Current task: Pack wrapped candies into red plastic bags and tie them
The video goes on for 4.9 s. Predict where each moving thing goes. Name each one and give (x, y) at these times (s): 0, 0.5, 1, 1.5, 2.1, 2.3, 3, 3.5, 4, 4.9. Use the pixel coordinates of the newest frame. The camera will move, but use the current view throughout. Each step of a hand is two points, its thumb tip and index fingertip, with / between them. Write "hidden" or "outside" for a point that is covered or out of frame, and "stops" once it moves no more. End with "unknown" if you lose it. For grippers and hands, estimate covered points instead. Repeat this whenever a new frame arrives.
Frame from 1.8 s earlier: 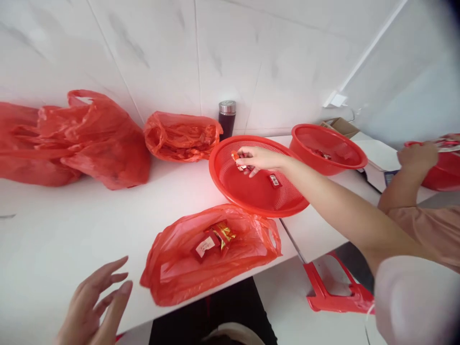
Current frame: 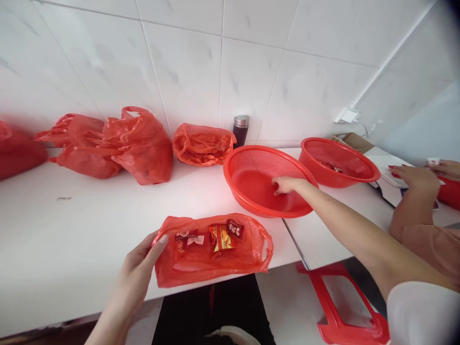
red plastic bag: (212, 249) (210, 248) (192, 244) (148, 237) (141, 244) (133, 259) (169, 223) (157, 242) (164, 224) (177, 208)
red candy with white label: (277, 187) (242, 208) (221, 229) hidden hidden hidden hidden hidden hidden hidden
left hand: (169, 237)/(173, 228) (161, 245)/(160, 244) (98, 224)/(98, 227) (1, 149)/(33, 164) (170, 185)/(174, 183) (153, 169)/(156, 190) (148, 198)/(159, 201) (152, 197)/(163, 201) (111, 210)/(131, 215) (162, 196)/(156, 195)
right hand: (274, 192)/(273, 187) (248, 209)/(237, 204) (257, 259)/(257, 245) (256, 148)/(237, 152) (115, 156)/(23, 163) (146, 162)/(117, 143) (170, 168)/(156, 159) (169, 200)/(179, 210) (206, 195)/(210, 205) (189, 194)/(191, 189)

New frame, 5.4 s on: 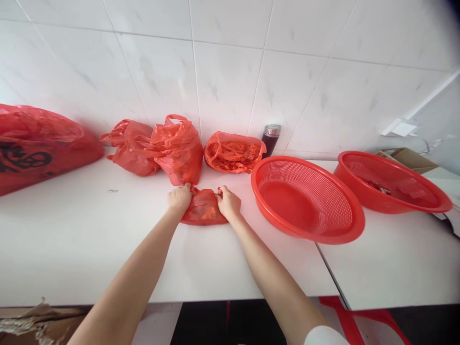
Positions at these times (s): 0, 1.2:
red plastic bag: (204, 208) (191, 231)
left hand: (193, 193)/(188, 190) (154, 217)/(160, 226)
right hand: (218, 196)/(218, 192) (220, 206)/(232, 217)

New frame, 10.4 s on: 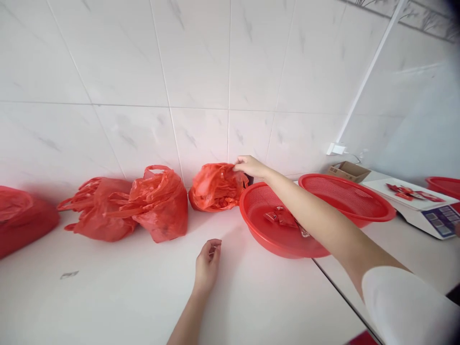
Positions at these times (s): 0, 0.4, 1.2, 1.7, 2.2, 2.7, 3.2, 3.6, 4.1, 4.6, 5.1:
red plastic bag: (219, 180) (186, 258) (209, 297) outside outside outside (227, 333) (235, 309) (235, 309) (247, 309) (247, 319)
pink, white and gold wrapped candy: hidden hidden hidden hidden hidden hidden (244, 300) (251, 291) (253, 287) (257, 276) (254, 304)
left hand: (220, 245)/(221, 244) (221, 257)/(227, 244) (226, 340)/(212, 329) outside/(128, 343) outside/(201, 344) outside outside outside (193, 324)/(203, 306) (227, 319)/(226, 302) (260, 329)/(262, 337)
right hand: (234, 169)/(233, 170) (243, 236)/(247, 239) (233, 319)/(223, 313) (254, 311)/(244, 291) (228, 332)/(225, 313) (256, 308)/(257, 311) (257, 316)/(250, 306) (258, 302)/(251, 288) (266, 307)/(247, 274) (257, 285)/(252, 279) (272, 300)/(263, 290)

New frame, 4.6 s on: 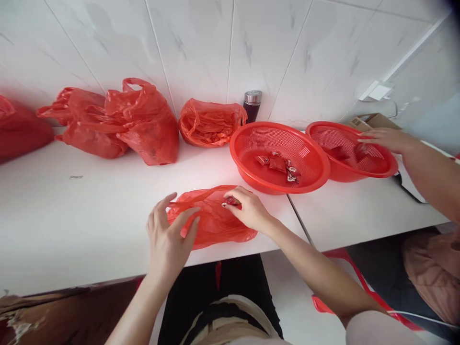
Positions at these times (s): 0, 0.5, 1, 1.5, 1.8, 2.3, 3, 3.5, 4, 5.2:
red plastic bag: (212, 217) (198, 215) (198, 215) (198, 215) (198, 215) (198, 215) (198, 215) (198, 215) (198, 215) (208, 217)
pink, white and gold wrapped candy: (231, 201) (218, 214) (222, 219) (223, 220) (220, 219) (216, 215) (218, 225) (218, 216) stops
red square candy packet: hidden hidden hidden hidden hidden hidden hidden hidden (280, 162) (205, 223)
left hand: (195, 219)/(197, 210) (211, 224)/(213, 230) (210, 229)/(209, 238) (208, 232)/(208, 242) (206, 231)/(208, 239) (204, 227)/(208, 230) (203, 229)/(211, 227) (194, 233)/(200, 219) (191, 240)/(185, 235) (167, 214)/(159, 191)
right hand: (227, 205)/(224, 200) (226, 208)/(221, 201) (234, 211)/(239, 203) (234, 209)/(240, 202) (236, 204)/(238, 199) (229, 203)/(232, 201) (227, 213)/(229, 233) (234, 209)/(234, 209) (274, 156)/(273, 147) (232, 180)/(213, 180)

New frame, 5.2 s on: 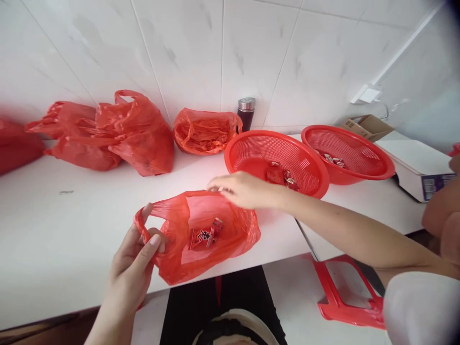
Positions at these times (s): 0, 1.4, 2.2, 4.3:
red plastic bag: (201, 235) (180, 239) (168, 245) hidden
red wrapped candies: (275, 174) (201, 210) (189, 235) (182, 238)
brown and white wrapped candy: (290, 181) (290, 181) (290, 181) (278, 176)
left hand: (159, 232)/(151, 207) (131, 247)/(117, 218) (126, 253)/(111, 223) unknown
right hand: (227, 190)/(208, 192) (203, 216)/(188, 211) (203, 248)/(184, 229) (276, 177)/(280, 172)

